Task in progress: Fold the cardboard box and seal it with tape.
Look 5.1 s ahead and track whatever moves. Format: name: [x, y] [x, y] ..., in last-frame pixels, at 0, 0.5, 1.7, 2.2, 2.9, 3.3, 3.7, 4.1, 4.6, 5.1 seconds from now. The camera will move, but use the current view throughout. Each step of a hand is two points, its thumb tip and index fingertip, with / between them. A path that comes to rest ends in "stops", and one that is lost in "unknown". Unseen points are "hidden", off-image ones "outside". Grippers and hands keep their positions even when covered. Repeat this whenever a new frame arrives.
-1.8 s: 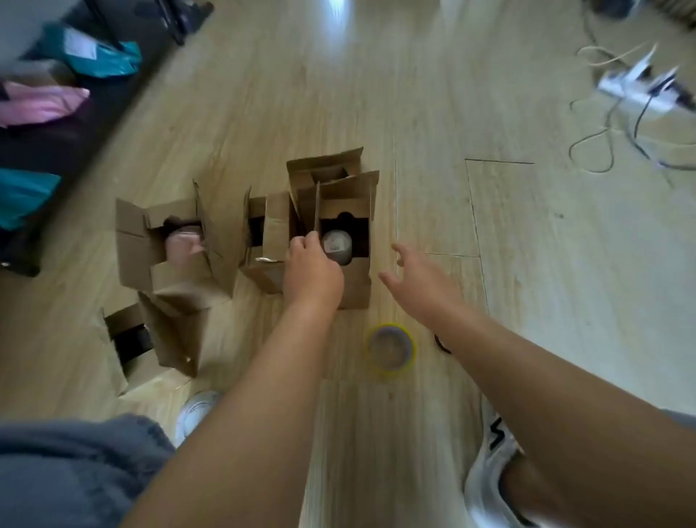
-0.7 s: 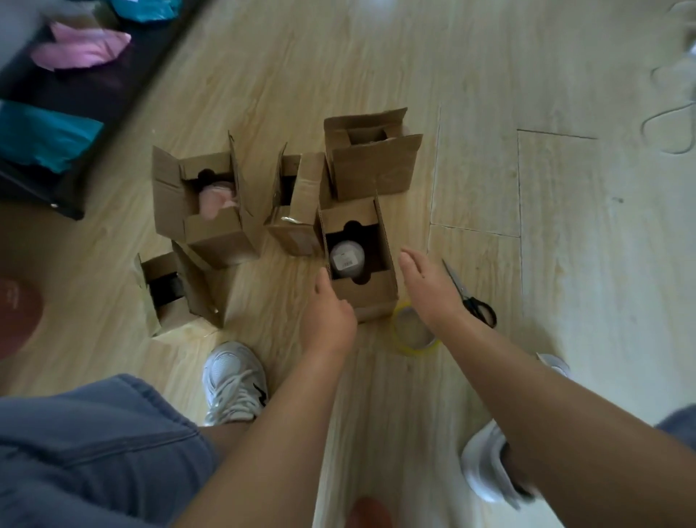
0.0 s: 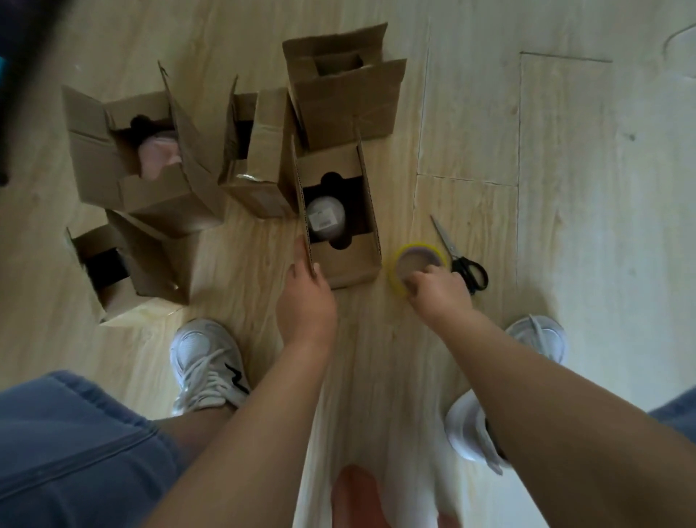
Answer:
cardboard box with white shipping label: [339, 216] [341, 215] [362, 268] [365, 267] [372, 263] [365, 263] [382, 261] [371, 262] [371, 249] [376, 269]
yellow roll of packing tape: [419, 269] [452, 238] [452, 252] stops
left hand: [311, 263]/[298, 246] [315, 261]/[300, 237] [360, 309]/[334, 293] [360, 307]/[335, 291] [323, 289]/[351, 298] [322, 291]/[330, 300] [335, 279]/[338, 279] [331, 259]/[328, 243] [314, 246]/[323, 247] [324, 269]/[316, 237]
right hand: [411, 288]/[409, 282] [435, 245]/[439, 239] [378, 291]/[399, 260] [374, 294]/[401, 256] [360, 322]/[398, 248] [388, 281]/[392, 260] [426, 247]/[434, 236] [433, 220]/[408, 239] [388, 291]/[397, 236] [390, 241]/[398, 233]

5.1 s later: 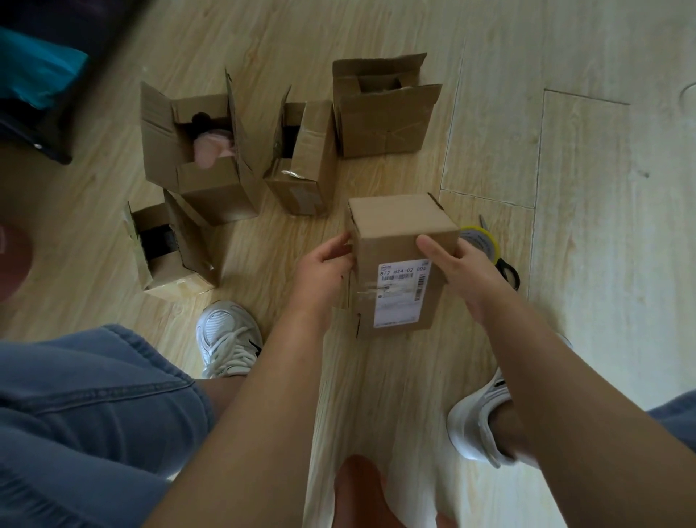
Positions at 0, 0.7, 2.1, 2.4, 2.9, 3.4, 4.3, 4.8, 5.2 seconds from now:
cardboard box with white shipping label: [400, 263] [407, 273] [403, 260] [382, 253] [377, 251] [376, 251] [393, 243] [393, 253] [393, 276]
yellow roll of packing tape: [476, 246] [476, 246] [476, 246] [476, 246] [476, 246] [476, 246] [470, 246] [455, 214] [424, 243]
left hand: [353, 258]/[348, 231] [370, 266]/[359, 268] [361, 282]/[372, 285] [359, 294]/[348, 263] [376, 262]/[360, 242] [365, 273]/[352, 247] [382, 237]/[372, 208] [386, 229]/[388, 203] [408, 252]/[400, 192]
right hand: [418, 236]/[422, 234] [450, 227]/[443, 261] [425, 245]/[436, 242] [424, 248]/[419, 224] [403, 266]/[416, 231] [407, 263]/[405, 234] [483, 276]/[465, 269] [462, 236]/[450, 219] [436, 258]/[416, 226]

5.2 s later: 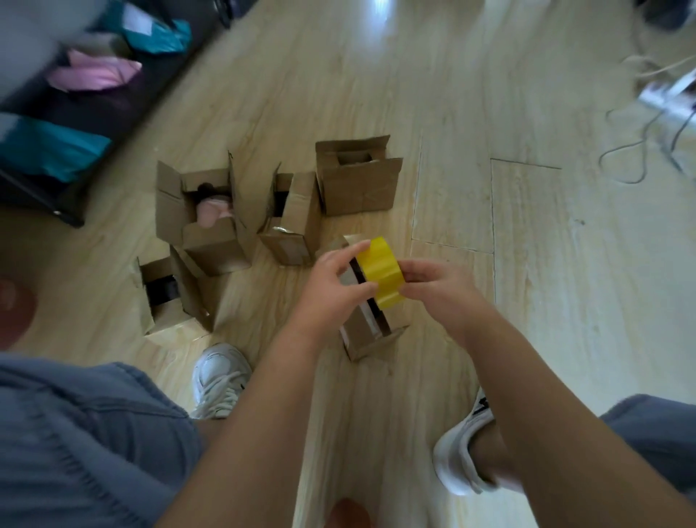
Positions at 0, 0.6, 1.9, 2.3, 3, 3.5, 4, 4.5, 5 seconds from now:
yellow roll of packing tape: [381, 272] [383, 281] [370, 284] [373, 282] [364, 281] [362, 279] [381, 289] stops
left hand: [377, 286]/[368, 239] [375, 274]/[371, 252] [357, 275]/[350, 259] [351, 265]/[353, 255] [341, 256]/[351, 264] [332, 255]/[348, 266] [356, 272]/[358, 264] [350, 266]/[358, 264] [359, 262]/[361, 266]
right hand: [400, 290]/[381, 264] [393, 274]/[385, 266] [384, 290]/[371, 275] [388, 289]/[375, 274] [373, 272]/[364, 266] [383, 282]/[367, 272] [387, 282]/[371, 276] [389, 274]/[375, 270] [392, 286]/[368, 270]

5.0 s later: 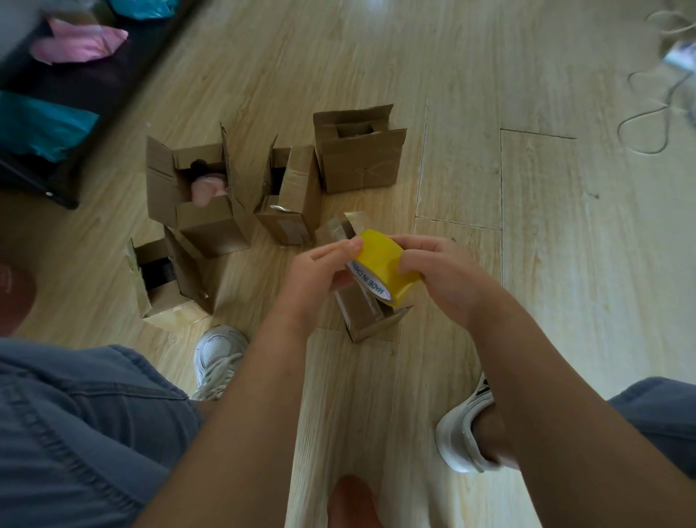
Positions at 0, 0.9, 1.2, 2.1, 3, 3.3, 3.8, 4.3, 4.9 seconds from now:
yellow roll of packing tape: [383, 266] [385, 272] [383, 267] [377, 264] [372, 262] [368, 261] [368, 264] [367, 267] [366, 261]
left hand: [360, 242]/[363, 245] [352, 256]/[361, 236] [383, 261]/[366, 226] [381, 247]/[353, 230] [351, 222]/[362, 242] [346, 220]/[361, 249] [376, 242]/[370, 235] [368, 231]/[363, 253] [357, 223]/[353, 251]
right hand: [395, 267]/[369, 249] [402, 253]/[383, 258] [404, 260]/[379, 254] [397, 256]/[377, 260] [389, 267]/[373, 268] [389, 277]/[363, 263] [392, 264]/[387, 274] [393, 282]/[364, 257] [383, 258]/[382, 274]

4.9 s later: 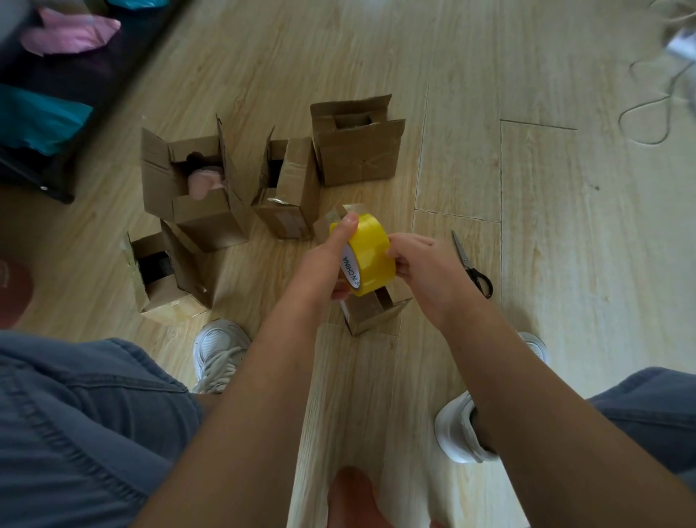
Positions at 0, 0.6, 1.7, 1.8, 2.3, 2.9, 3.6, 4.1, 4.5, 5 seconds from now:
yellow roll of packing tape: [364, 254] [367, 254] [393, 264] [392, 264] [393, 265] [394, 267] [398, 276] [386, 257] [380, 254] [374, 244]
left hand: [355, 214]/[352, 243] [363, 212]/[357, 247] [383, 247]/[386, 248] [382, 248]/[386, 248] [377, 254]/[386, 252] [378, 249]/[382, 254] [364, 270]/[383, 260] [377, 249]/[383, 244] [360, 248]/[366, 244] [342, 241]/[343, 234]
right hand: [382, 250]/[381, 266] [385, 251]/[393, 268] [408, 229]/[393, 226] [406, 230]/[393, 227] [413, 232]/[395, 230] [419, 231]/[402, 229] [425, 237]/[407, 237] [399, 229]/[399, 210] [400, 230]/[404, 230] [384, 264]/[378, 248]

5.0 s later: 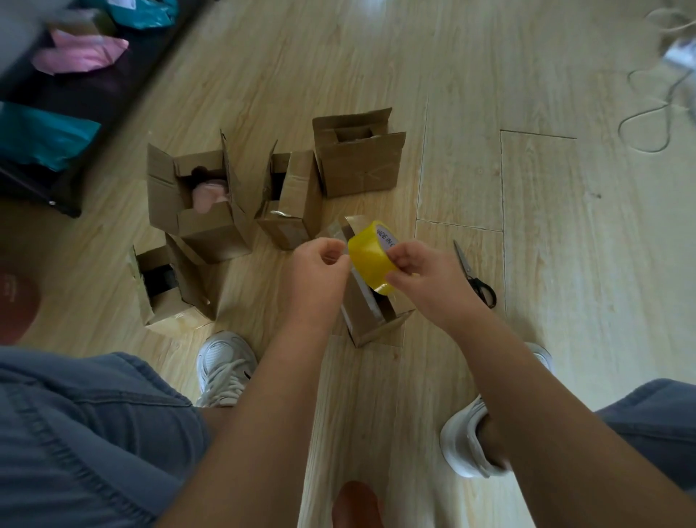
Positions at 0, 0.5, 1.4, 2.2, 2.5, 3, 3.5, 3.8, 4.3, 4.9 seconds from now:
yellow roll of packing tape: [376, 257] [377, 256] [381, 270] [374, 268] [406, 281] [396, 297] [382, 285] [380, 289] [384, 286] [377, 281]
left hand: [345, 254]/[345, 247] [343, 257]/[345, 261] [340, 258]/[348, 255] [345, 248]/[352, 252] [362, 239]/[368, 242] [341, 207]/[346, 210] [321, 211]/[328, 214] [317, 214]/[323, 218] [323, 173]/[328, 176] [324, 198]/[328, 201]
right hand: [386, 276]/[380, 261] [383, 273]/[374, 257] [389, 276]/[383, 258] [353, 297]/[368, 283] [376, 274]/[402, 287] [379, 263]/[408, 297] [375, 268]/[377, 286] [368, 277]/[374, 291] [369, 250]/[386, 287] [360, 242]/[368, 274]

